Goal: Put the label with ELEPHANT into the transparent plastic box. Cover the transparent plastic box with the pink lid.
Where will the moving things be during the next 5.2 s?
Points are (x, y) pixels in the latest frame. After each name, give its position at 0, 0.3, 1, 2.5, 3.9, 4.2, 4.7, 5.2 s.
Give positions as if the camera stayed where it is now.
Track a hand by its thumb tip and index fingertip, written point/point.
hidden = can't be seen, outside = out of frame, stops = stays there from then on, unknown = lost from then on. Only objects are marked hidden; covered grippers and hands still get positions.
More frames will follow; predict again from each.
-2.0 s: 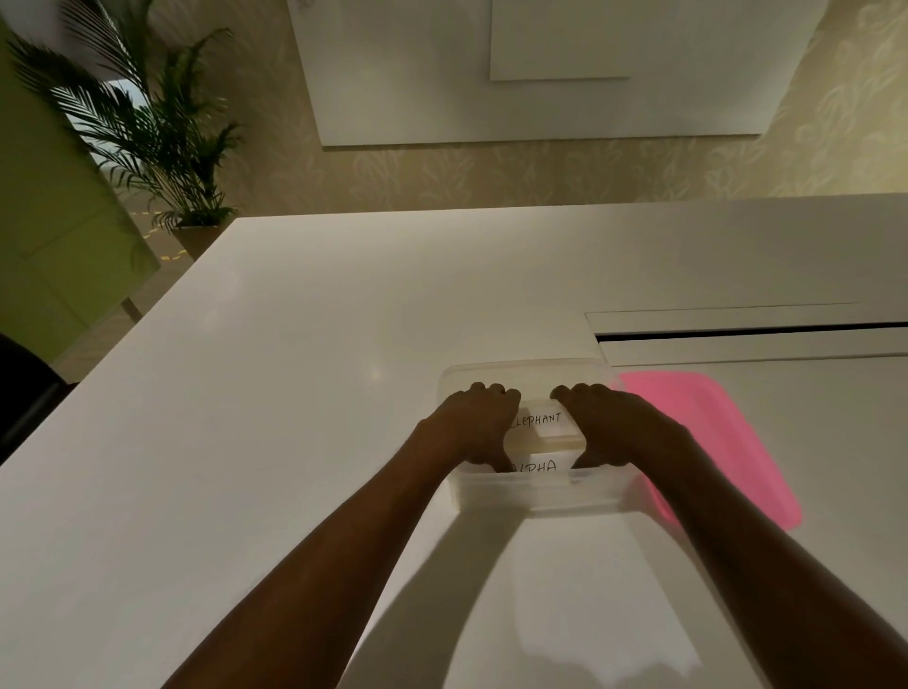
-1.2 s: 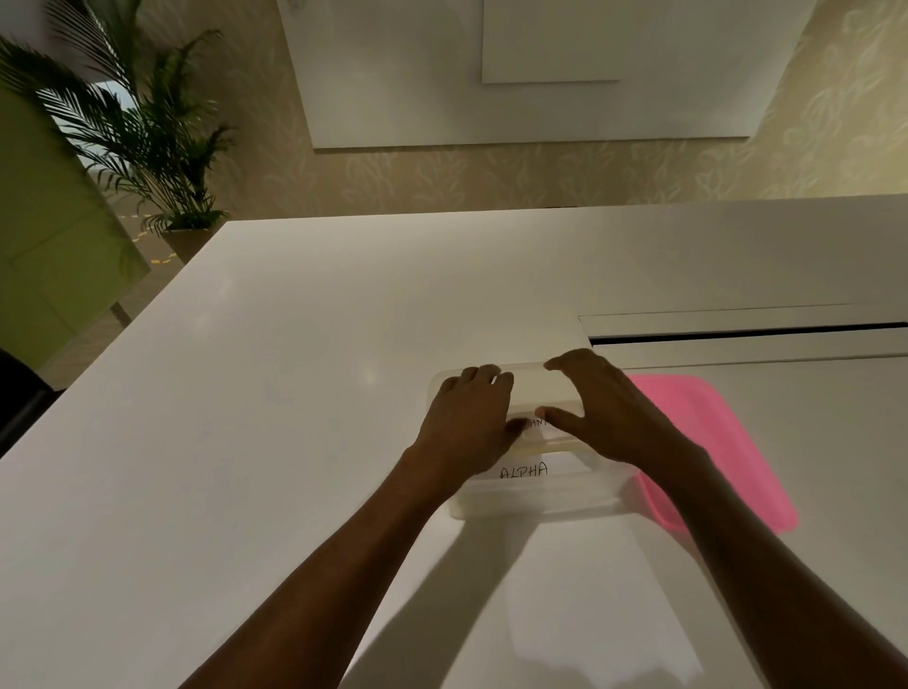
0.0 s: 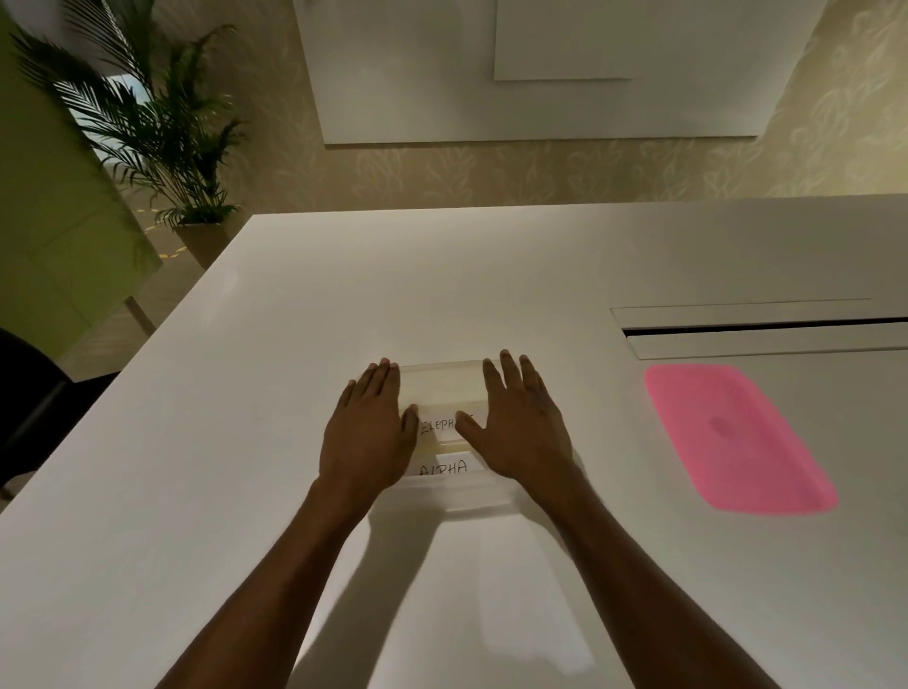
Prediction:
transparent plastic box: (445, 439) (432, 431) (435, 435) (434, 466) stops
pink plastic lid: (733, 435) (733, 435) (733, 435) (729, 444) (412, 394) (418, 398) (426, 403) (431, 408)
left hand: (408, 403)/(387, 362) (398, 400)/(377, 361) (493, 383)/(464, 341) (656, 422)/(647, 415) (355, 346)/(373, 343) (344, 348)/(364, 343) (331, 355)/(340, 345) (342, 371)/(355, 367)
right hand: (458, 407)/(493, 354) (447, 404)/(481, 352) (531, 380)/(545, 346) (778, 410)/(765, 390) (435, 389)/(441, 346) (512, 341)/(518, 324) (504, 352)/(504, 332) (503, 360)/(502, 344)

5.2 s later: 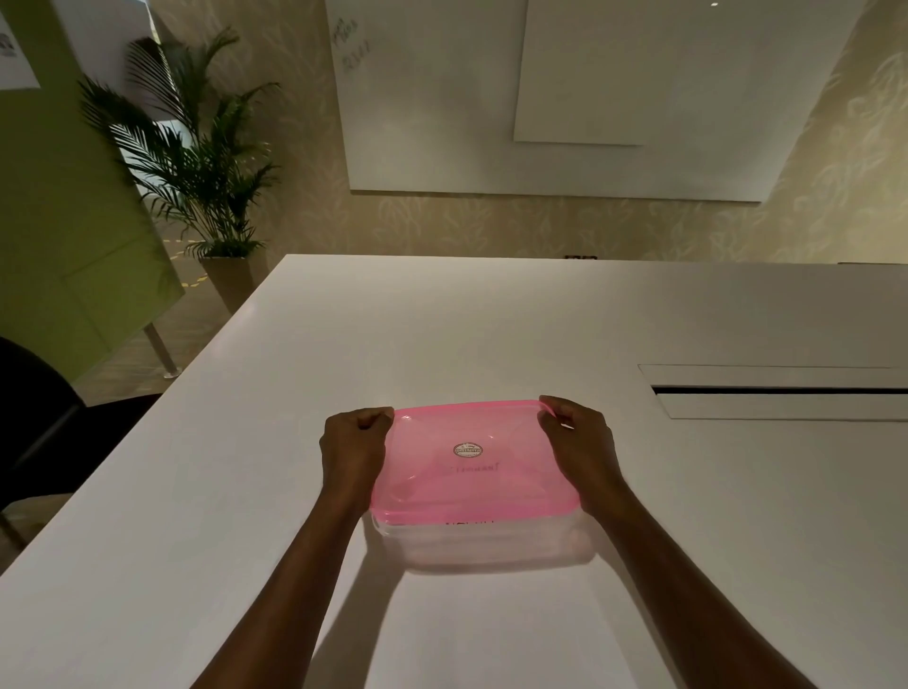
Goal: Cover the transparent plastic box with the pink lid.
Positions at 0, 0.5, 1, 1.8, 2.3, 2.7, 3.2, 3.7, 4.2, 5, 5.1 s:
transparent plastic box: (477, 517) (477, 517) (477, 517) (477, 517) (477, 517) (477, 517) (463, 534) (470, 520) (473, 516) (481, 524) (481, 524)
pink plastic lid: (471, 460) (473, 468) (475, 468) (475, 476) (471, 476) (471, 477) (465, 482) (468, 468) (471, 465) stops
left hand: (385, 418)/(397, 414) (389, 420)/(398, 413) (383, 421)/(403, 421) (450, 434)/(455, 398) (454, 442)/(456, 407) (455, 442)/(458, 407) (450, 445)/(458, 410) (445, 437)/(444, 404) (445, 435)/(441, 402) (432, 427)/(430, 400) (421, 428)/(413, 401)
right hand: (545, 415)/(542, 398) (551, 425)/(544, 410) (543, 405)/(538, 430) (549, 424)/(541, 433) (566, 463)/(572, 504) (571, 466)/(569, 504) (567, 489)/(557, 523) (569, 490)/(573, 516) (568, 488)/(572, 489) (445, 450)/(450, 406) (446, 451)/(450, 408)

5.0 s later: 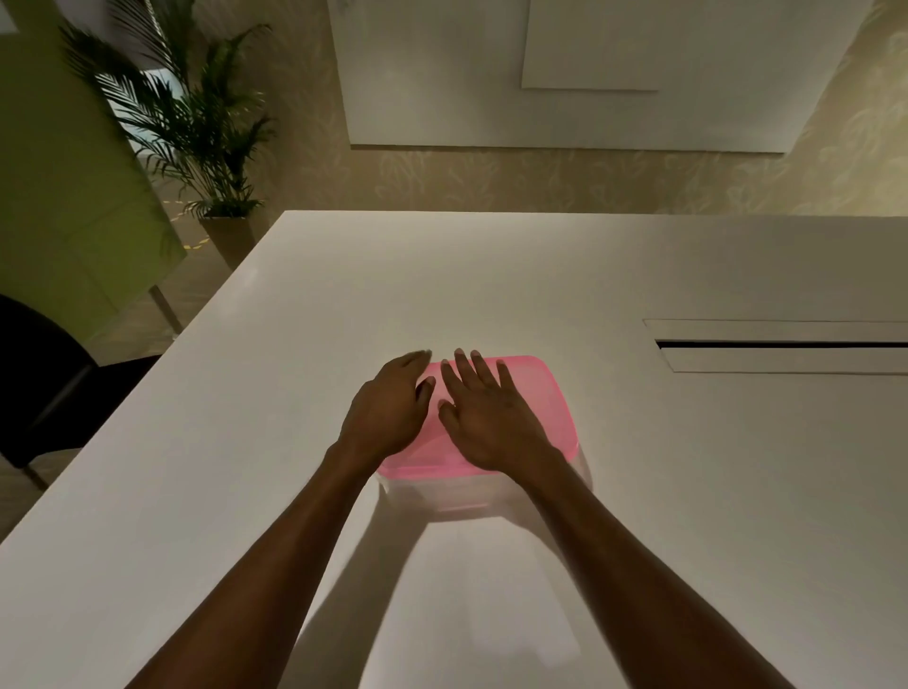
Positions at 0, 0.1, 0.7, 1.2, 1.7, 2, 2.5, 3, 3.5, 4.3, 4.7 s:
left hand: (431, 378)/(429, 351) (420, 379)/(412, 353) (389, 419)/(375, 431) (385, 429)/(360, 417) (383, 429)/(366, 427) (387, 427)/(352, 402) (400, 360)/(377, 370) (408, 361)/(397, 370) (396, 345)/(384, 369) (364, 416)/(369, 436) (369, 420)/(372, 440)
right hand: (444, 399)/(449, 358) (445, 400)/(450, 359) (443, 399)/(448, 359) (444, 399)/(449, 359) (443, 398)/(448, 359) (442, 399)/(448, 360) (516, 354)/(525, 360) (516, 333)/(531, 363) (558, 337)/(567, 362) (578, 411)/(565, 454) (582, 416)/(573, 451)

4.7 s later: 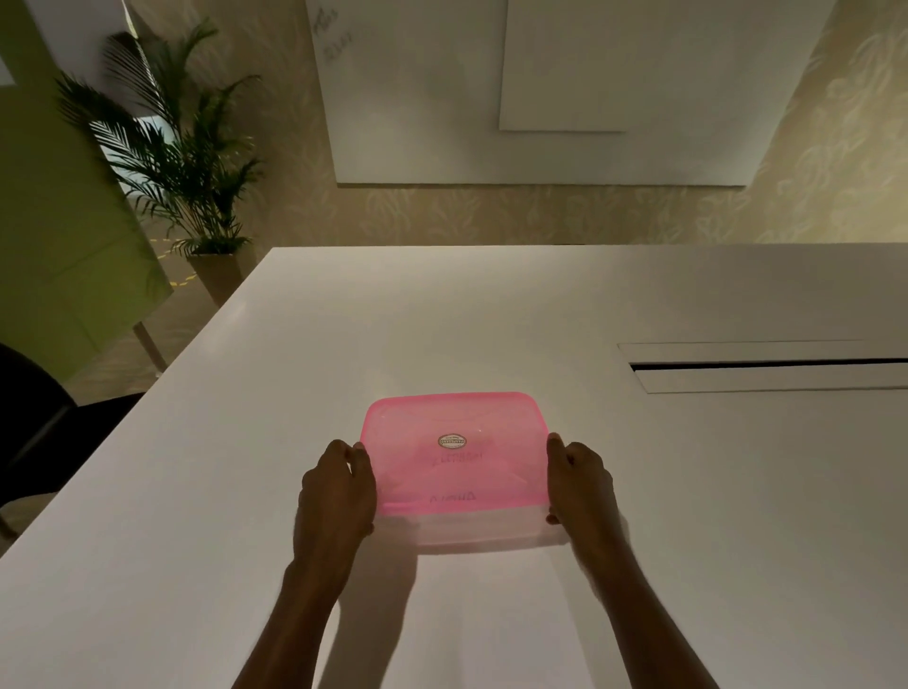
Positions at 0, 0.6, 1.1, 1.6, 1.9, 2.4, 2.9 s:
transparent plastic box: (458, 500) (455, 489) (462, 450) (464, 406) stops
pink plastic lid: (454, 450) (454, 450) (461, 417) (464, 381) stops
left hand: (353, 447)/(356, 468) (448, 439)/(439, 399) (453, 415)/(454, 385) (457, 375)/(458, 353) (454, 371)/(452, 360) (455, 410)/(450, 412) (454, 396)/(442, 364)
right hand: (558, 437)/(552, 472) (469, 446)/(477, 408) (476, 422)/(474, 392) (476, 381)/(475, 357) (475, 377)/(475, 356) (480, 385)/(480, 384) (467, 414)/(477, 387)

